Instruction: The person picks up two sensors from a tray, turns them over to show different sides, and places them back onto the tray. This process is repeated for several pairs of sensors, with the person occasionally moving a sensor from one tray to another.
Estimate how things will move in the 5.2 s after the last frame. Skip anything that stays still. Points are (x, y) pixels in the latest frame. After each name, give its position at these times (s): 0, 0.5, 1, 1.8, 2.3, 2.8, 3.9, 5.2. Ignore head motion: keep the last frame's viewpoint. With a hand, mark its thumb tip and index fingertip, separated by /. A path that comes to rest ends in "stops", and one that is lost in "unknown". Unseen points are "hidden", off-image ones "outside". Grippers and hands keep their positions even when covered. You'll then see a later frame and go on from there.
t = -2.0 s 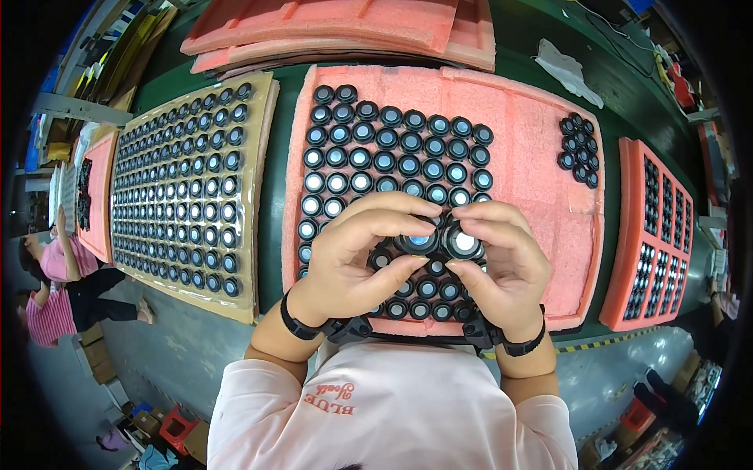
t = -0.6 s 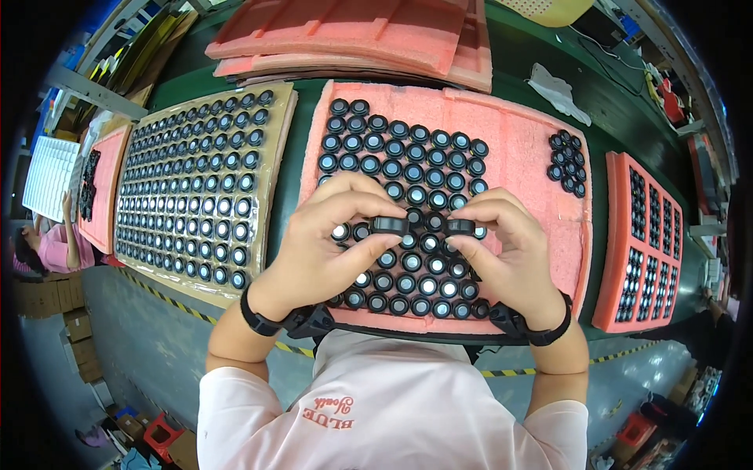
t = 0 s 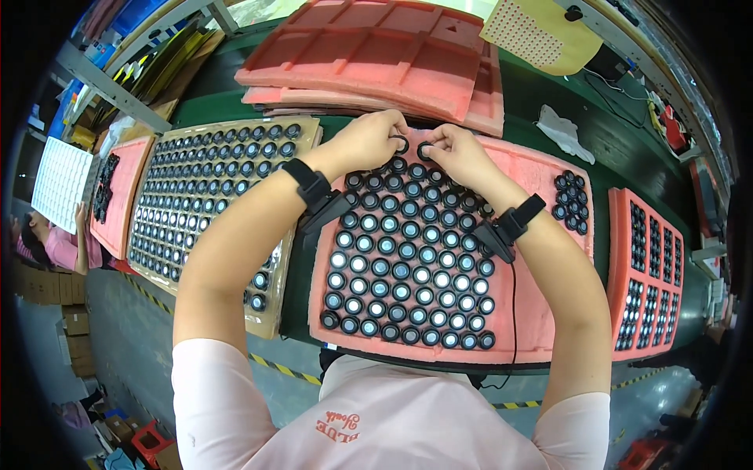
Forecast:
round black sensor: hidden hidden hidden hidden (568, 206) (418, 263) hidden (235, 307)
round black sensor: hidden hidden hidden (578, 222) (603, 234) (571, 276) (535, 261) (674, 350)
left hand: (398, 141)/(402, 132) (399, 144)/(403, 139) (440, 152)/(444, 146) (555, 213)/(551, 203) (561, 221)/(564, 213) (419, 280)/(420, 257) (156, 346)/(129, 324) (248, 308)/(234, 293)
right hand: (424, 152)/(427, 146) (426, 149)/(429, 140) (537, 175)/(536, 171) (576, 225)/(587, 222) (597, 238)/(598, 230) (564, 286)/(570, 270) (532, 264)/(532, 249) (663, 351)/(670, 343)

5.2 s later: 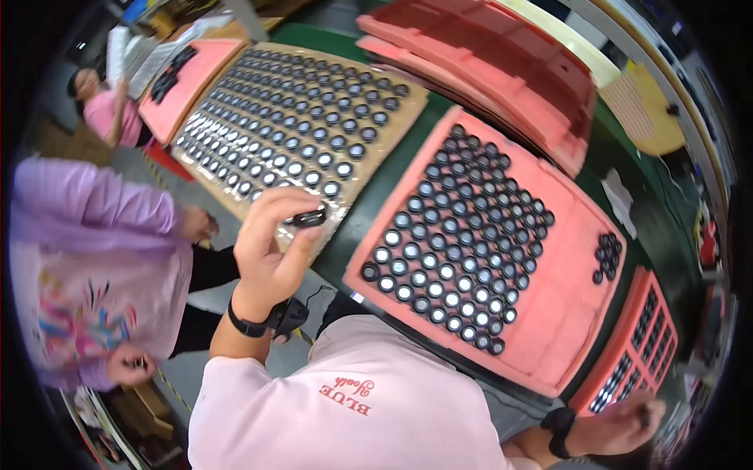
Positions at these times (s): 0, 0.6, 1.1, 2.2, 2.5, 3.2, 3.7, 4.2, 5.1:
round black sensor: (308, 219) (441, 251) (460, 225) hidden hidden hidden (489, 310) (487, 295) (491, 304)
round black sensor: (645, 417) (582, 360) (536, 357) (532, 350) (532, 350) (536, 348) (526, 350) (513, 312) (510, 318)
left hand: (320, 225)/(315, 204) (450, 259)/(448, 236) (468, 239)/(468, 208) (449, 235)/(465, 219) (504, 235)/(493, 222) (498, 254)/(495, 230) (483, 319)/(502, 304) (483, 306)/(501, 288) (475, 314)/(498, 294)
right hand: (636, 414)/(644, 410) (578, 363)/(588, 358) (527, 358)/(538, 358) (522, 351)/(535, 353) (524, 352)/(535, 353) (527, 351)/(538, 354) (510, 357)/(529, 343) (499, 321)/(514, 303) (494, 330)/(524, 314)

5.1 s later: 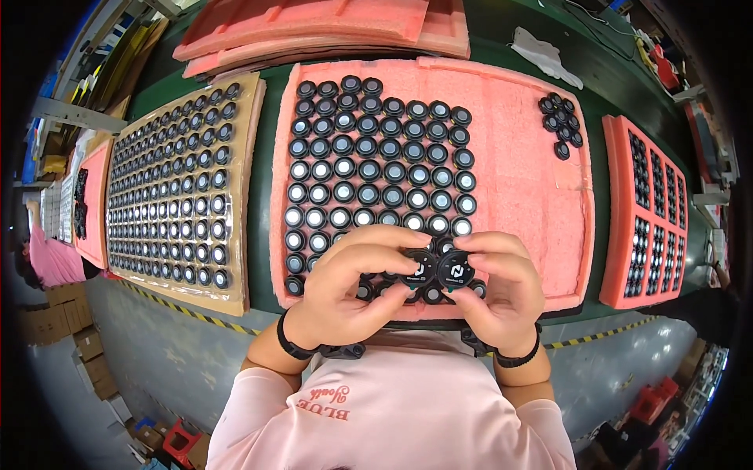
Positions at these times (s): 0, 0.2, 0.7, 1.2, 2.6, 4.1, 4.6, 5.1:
round black sensor: (415, 269) (419, 269) (417, 282) (417, 274) (419, 278) (399, 90) stops
round black sensor: (455, 270) (458, 272) (460, 283) (460, 276) (457, 278) (423, 93) stops
left hand: (407, 288)/(412, 256) (412, 293)/(414, 267) (411, 288)/(419, 268) (418, 295)/(422, 266) (412, 281)/(423, 260) (394, 83)/(399, 77) (522, 117)/(524, 113) (556, 155)/(562, 149)
right hand: (445, 291)/(468, 259) (446, 296)/(468, 264) (449, 294)/(454, 267) (446, 295)/(452, 265) (455, 281)/(457, 254) (435, 90)/(435, 84) (586, 155)/(585, 152) (570, 140)/(573, 134)

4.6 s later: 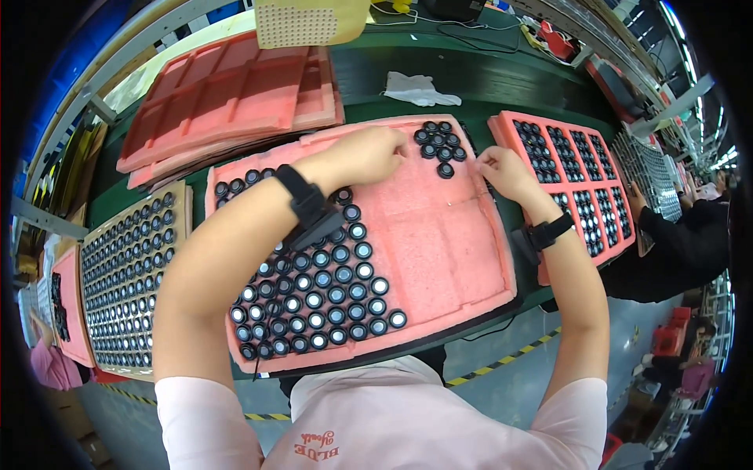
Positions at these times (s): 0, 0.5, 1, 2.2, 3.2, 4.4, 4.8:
round black sensor: (445, 170) (448, 172) (417, 174) (291, 270) (296, 275) (293, 269) (300, 271)
round black sensor: (459, 154) (461, 153) (455, 166) (313, 256) (311, 262) (311, 260) (309, 269)
left hand: (394, 158)/(398, 153) (444, 176)/(450, 168) (412, 182)/(421, 166) (301, 290)/(292, 266) (310, 302)/(298, 281) (308, 293)/(298, 267) (309, 284)/(301, 263)
right hand: (474, 164)/(474, 160) (459, 156)/(461, 149) (445, 175)/(448, 167) (333, 283)/(324, 254) (334, 290)/(331, 263) (329, 291)/(319, 259) (340, 282)/(328, 256)

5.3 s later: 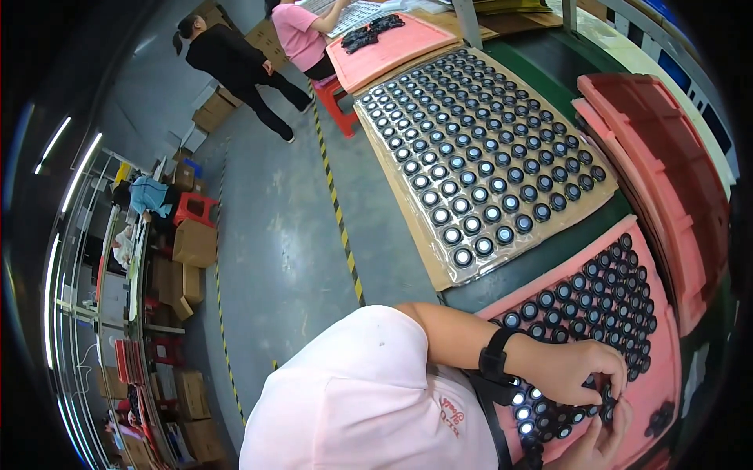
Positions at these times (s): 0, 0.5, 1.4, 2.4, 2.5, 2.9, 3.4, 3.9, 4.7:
round black sensor: (607, 394) (607, 398) (597, 390) (653, 336) (652, 333) (651, 333) (658, 338) stops
round black sensor: (608, 411) (606, 418) (612, 414) (656, 355) stops
round black sensor: (651, 431) (651, 431) (651, 431) (651, 431) (651, 431) (651, 431) (649, 432) (643, 453) (639, 446)
left hand: (594, 405)/(609, 395) (595, 407)/(609, 399) (588, 392)/(608, 387) (656, 333)/(660, 326) (655, 333)/(658, 327) (652, 332)/(657, 328) (637, 341)/(654, 337) (620, 370)/(648, 359) (619, 388)/(631, 370)
right hand: (598, 413)/(617, 402) (592, 423)/(615, 408) (588, 410)/(606, 401) (653, 350)/(657, 348) (654, 350)/(659, 349) (651, 355)/(655, 353) (649, 431)/(653, 427) (641, 447)/(644, 445) (636, 434)/(641, 426)

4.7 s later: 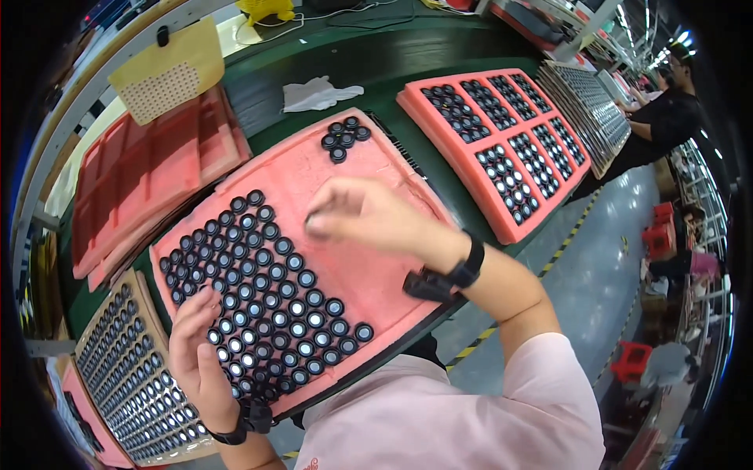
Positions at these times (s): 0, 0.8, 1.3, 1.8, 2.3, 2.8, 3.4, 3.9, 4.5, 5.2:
round black sensor: (315, 223) (281, 303) (280, 301) (276, 311) (279, 311) (279, 310) (272, 308) (271, 308) (269, 310) (260, 176)
left hand: (210, 343)/(210, 308) (243, 325)/(240, 310) (289, 324)/(267, 293) (291, 327)/(267, 293) (284, 327)/(268, 297) (282, 326)/(267, 299) (285, 327)/(261, 293) (284, 327)/(261, 294) (274, 317)/(255, 293) (259, 305)/(247, 288)
right hand: (313, 224)/(309, 215) (285, 315)/(269, 296) (294, 310)/(272, 297) (295, 305)/(265, 286) (294, 315)/(279, 298) (295, 317)/(277, 302) (294, 319)/(272, 297) (293, 318)/(272, 299) (281, 314)/(271, 296) (262, 172)/(268, 165)

